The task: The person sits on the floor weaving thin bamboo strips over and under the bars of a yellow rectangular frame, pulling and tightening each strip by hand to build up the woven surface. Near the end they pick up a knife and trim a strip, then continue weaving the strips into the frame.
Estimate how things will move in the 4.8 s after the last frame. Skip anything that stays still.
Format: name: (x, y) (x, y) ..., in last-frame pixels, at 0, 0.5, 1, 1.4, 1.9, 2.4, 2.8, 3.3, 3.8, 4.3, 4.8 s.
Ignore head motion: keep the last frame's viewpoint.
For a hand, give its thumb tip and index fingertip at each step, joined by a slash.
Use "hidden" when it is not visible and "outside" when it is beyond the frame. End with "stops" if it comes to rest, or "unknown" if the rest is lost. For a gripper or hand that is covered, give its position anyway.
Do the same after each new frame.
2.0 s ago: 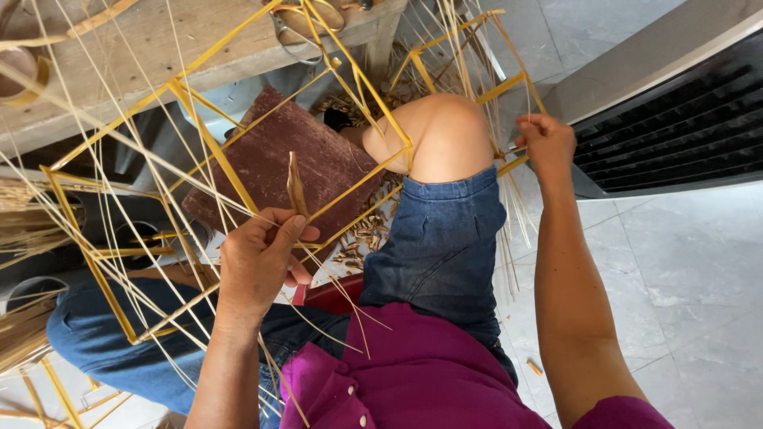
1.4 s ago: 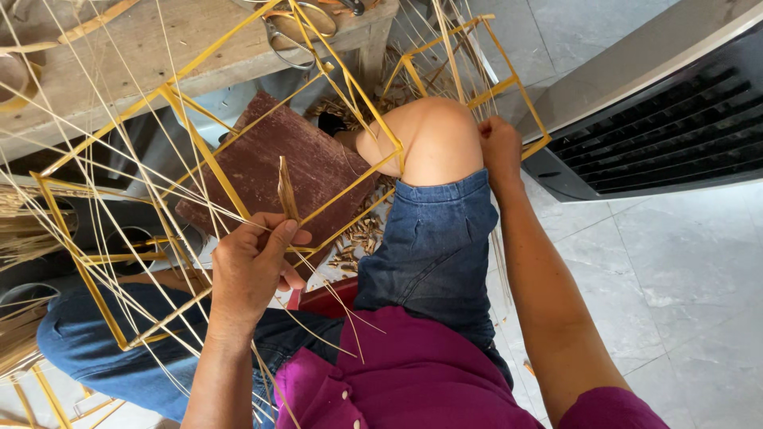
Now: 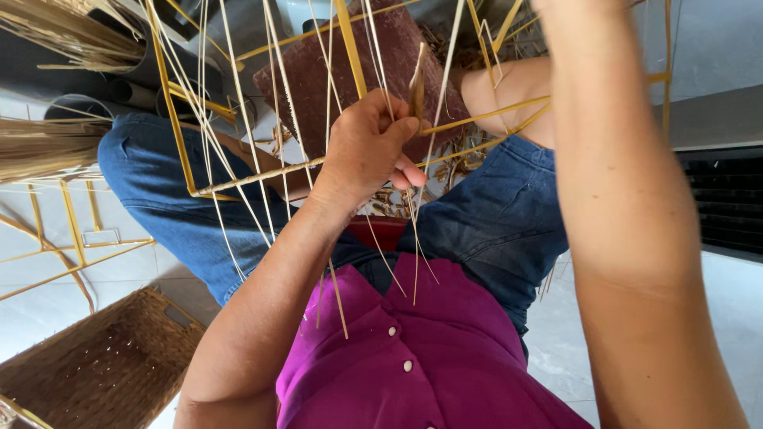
yellow rectangular wire frame: (358, 66) (356, 85) (361, 81) (362, 74) (361, 70) (347, 38) (348, 39) (352, 39) (343, 44) (338, 11) (334, 10)
short flat brown fiber strip: (417, 86) (414, 103) (414, 102) (428, 139) (446, 145) (433, 106) (434, 108) (447, 139) (443, 134) (434, 116) (426, 110)
thin pale bamboo stick: hidden (421, 128) (420, 124) (425, 102) (403, 83) (392, 65) (403, 59) (407, 70) (445, 35) outside outside
left hand: (414, 120)/(410, 122) (409, 121)/(399, 116) (407, 123)/(405, 109) (410, 127)/(421, 116) (422, 127)/(422, 132) (427, 128)/(416, 127) (423, 123)/(419, 127) (386, 130)/(386, 105) (433, 136)/(434, 136) (426, 125)/(427, 132) (420, 122)/(420, 127)

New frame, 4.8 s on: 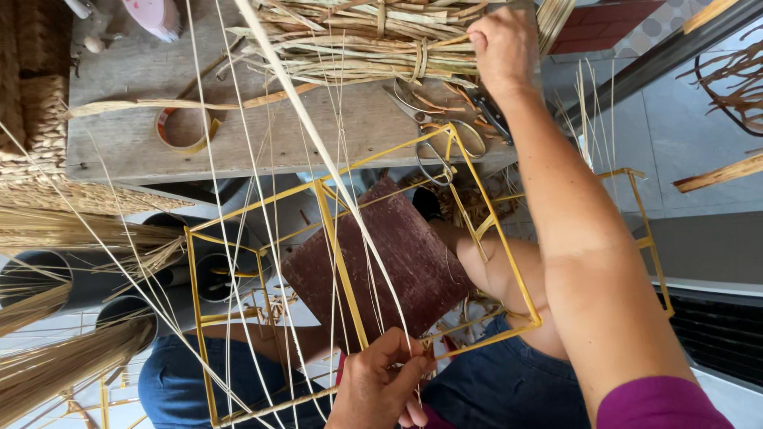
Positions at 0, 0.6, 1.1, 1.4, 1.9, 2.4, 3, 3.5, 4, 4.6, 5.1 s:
yellow rectangular wire frame: (343, 265) (347, 290) (348, 297) (349, 311) (347, 314) (348, 313) (349, 314) (351, 311) (350, 310) (348, 304) (352, 319)
short flat brown fiber strip: (427, 346) (430, 354) (436, 356) (445, 379) (441, 401) (442, 405) hidden hidden hidden hidden hidden
long flat tan fiber strip: (411, 50) (555, 108) (559, 178) (562, 237) (570, 391) (569, 366) (557, 342) (591, 360) (440, 333) (413, 282) (451, 391)
thin pale bamboo stick: (352, 203) (371, 213) (400, 287) (404, 309) (406, 316) (405, 317) (412, 316) (409, 313) (417, 309) (416, 303) (375, 325)
left hand: (423, 360)/(423, 361) (424, 366)/(424, 368) (427, 371)/(426, 362) (428, 376)/(426, 363) (419, 390)/(423, 366) (426, 379)/(423, 369) (428, 378)/(430, 374) (432, 366)/(429, 365) (431, 355)/(432, 367) (426, 357)/(423, 370) (417, 373)/(423, 370)
right hand: (471, 27)/(471, 31) (631, 131)/(627, 131) unknown

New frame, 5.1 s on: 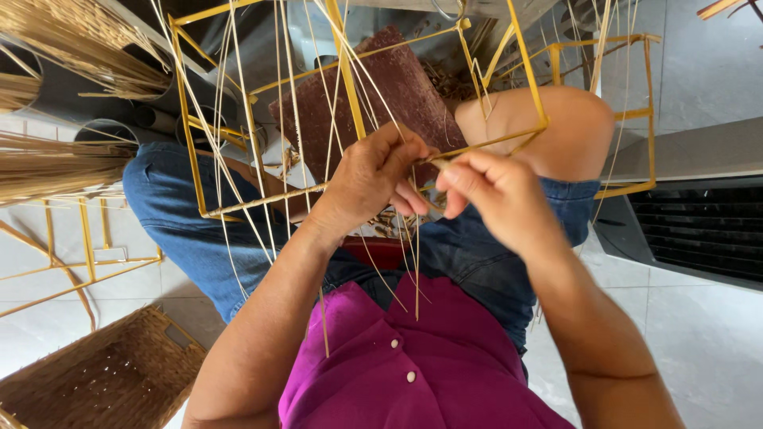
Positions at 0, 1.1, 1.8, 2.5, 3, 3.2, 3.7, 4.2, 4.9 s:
yellow rectangular wire frame: (352, 77) (357, 71) (359, 75) (350, 87) (349, 86) (350, 92) (357, 115) (353, 101) (352, 96)
long flat tan fiber strip: (446, 170) (427, 44) (430, 44) (414, 62) (395, 73) (396, 85) (406, 108) (407, 94) (429, 165)
thin pale bamboo stick: (376, 89) (387, 56) (388, 52) (361, 94) (361, 98) (363, 103) (367, 108) (364, 95) hidden
thin pale bamboo stick: hidden hidden (599, 126) (704, 170) (440, 118) (432, 123) (432, 144) (427, 117) (419, 110)
left hand: (414, 145)/(420, 151) (424, 146)/(422, 157) (429, 147)/(427, 157) (431, 140)/(426, 143) (423, 139)/(424, 141) (423, 138)/(423, 143) (422, 138)/(418, 141) (420, 140)/(409, 136) (417, 144)/(431, 144)
right hand: (449, 174)/(441, 184) (612, 156)/(614, 159) (596, 151)/(595, 153) (711, 30)/(693, 37) (442, 9)/(439, 26) (431, 30)/(430, 51) (434, 62)/(427, 86) (484, 133)/(472, 150) (454, 155)/(446, 150)

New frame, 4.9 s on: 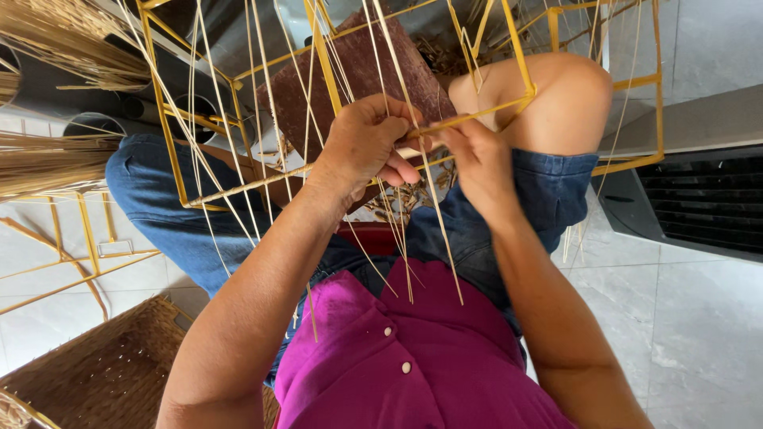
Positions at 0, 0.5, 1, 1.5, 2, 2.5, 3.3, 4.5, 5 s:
yellow rectangular wire frame: (331, 72) (331, 72) (328, 70) (332, 70) (331, 70) (327, 70) (331, 75) (335, 50) (335, 52)
long flat tan fiber strip: (417, 143) (455, 159) (440, 68) (426, 45) (463, 151) (475, 72) (453, 115) (438, 29) (439, 25)
thin pale bamboo stick: (403, 83) (400, 81) (392, 75) (402, 70) (400, 71) (400, 62) (409, 59) (388, 12) (387, 20)
left hand: (402, 121)/(418, 120) (424, 135)/(418, 127) (423, 116)/(415, 128) (425, 114)/(415, 134) (420, 116)/(422, 127) (414, 123)/(397, 67) (430, 114)/(435, 131) (432, 112)/(433, 119) (433, 113)/(434, 120)
right hand: (444, 131)/(436, 127) (468, 168)/(470, 186) (457, 45)/(422, 60) (445, 140)/(448, 90) (477, 152)/(469, 169) (481, 52)/(445, 56) (464, 138)/(458, 109) (577, 140)/(579, 143) (600, 134)/(603, 134)

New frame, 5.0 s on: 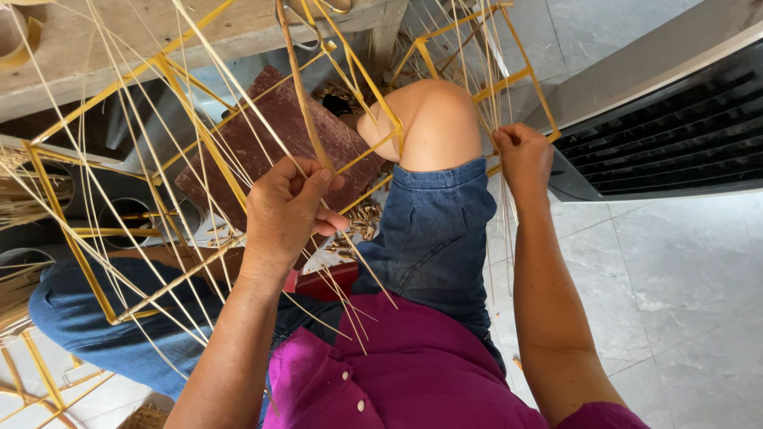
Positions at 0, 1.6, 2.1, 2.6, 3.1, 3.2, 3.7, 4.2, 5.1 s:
yellow rectangular wire frame: (211, 145) (212, 154) (210, 155) (217, 162) (228, 176) (226, 174) (219, 163) (219, 158) (212, 161)
long flat tan fiber strip: (300, 95) (284, 111) (293, 134) (294, 134) (304, 144) (302, 141) (293, 127) (339, 179) (335, 97)
thin pale bamboo stick: (250, 105) (280, 125) (278, 120) (287, 134) (297, 150) (293, 146) (277, 139) (279, 128) (273, 120)
thin pale bamboo stick: (494, 107) (420, 141) (377, 158) (354, 166) (340, 172) (340, 172) (313, 139) (316, 127) (298, 144)
left hand: (323, 170)/(329, 174) (327, 165)/(328, 169) (323, 166)/(324, 170) (321, 163)/(323, 167) (321, 164)/(318, 165) (320, 163)/(317, 165) (317, 163)/(308, 164) (323, 164)/(337, 161) (339, 167)/(319, 167)
right hand: (496, 133)/(499, 132) (392, 32)/(379, 48) unknown

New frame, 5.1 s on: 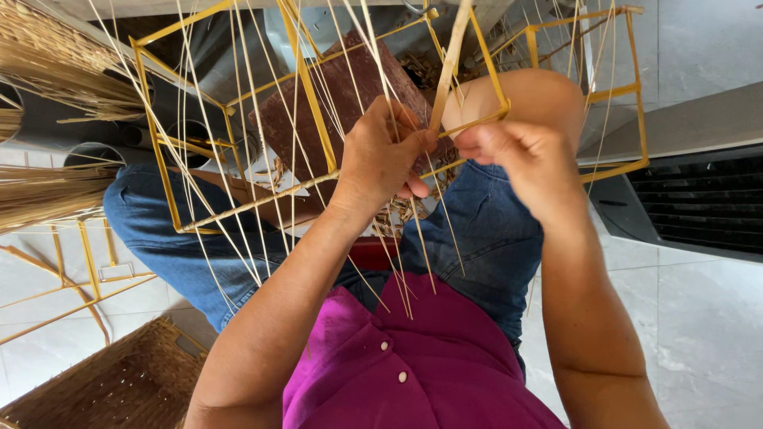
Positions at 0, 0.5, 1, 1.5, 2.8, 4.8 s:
yellow rectangular wire frame: (312, 98) (314, 97) (314, 99) (312, 99) (313, 78) (313, 101)
long flat tan fiber strip: (451, 62) (449, 62) (463, 154) (466, 86) (435, 41) (415, 63)
thin pale bamboo stick: (381, 72) (380, 70) (384, 78) (379, 73) (375, 49) (369, 78)
thin pale bamboo stick: (398, 101) (397, 98) (406, 88) (405, 79) hidden hidden
left hand: (433, 135)/(411, 131) (430, 133)/(412, 131) (403, 139)/(389, 108) (421, 156)/(433, 129) (432, 127)/(436, 129) (432, 122)/(426, 125)
right hand: (487, 126)/(466, 129) (440, 137)/(461, 77) (475, 159)/(465, 173) (509, 93)/(465, 113) (604, 106)/(596, 105) outside/(439, 31)

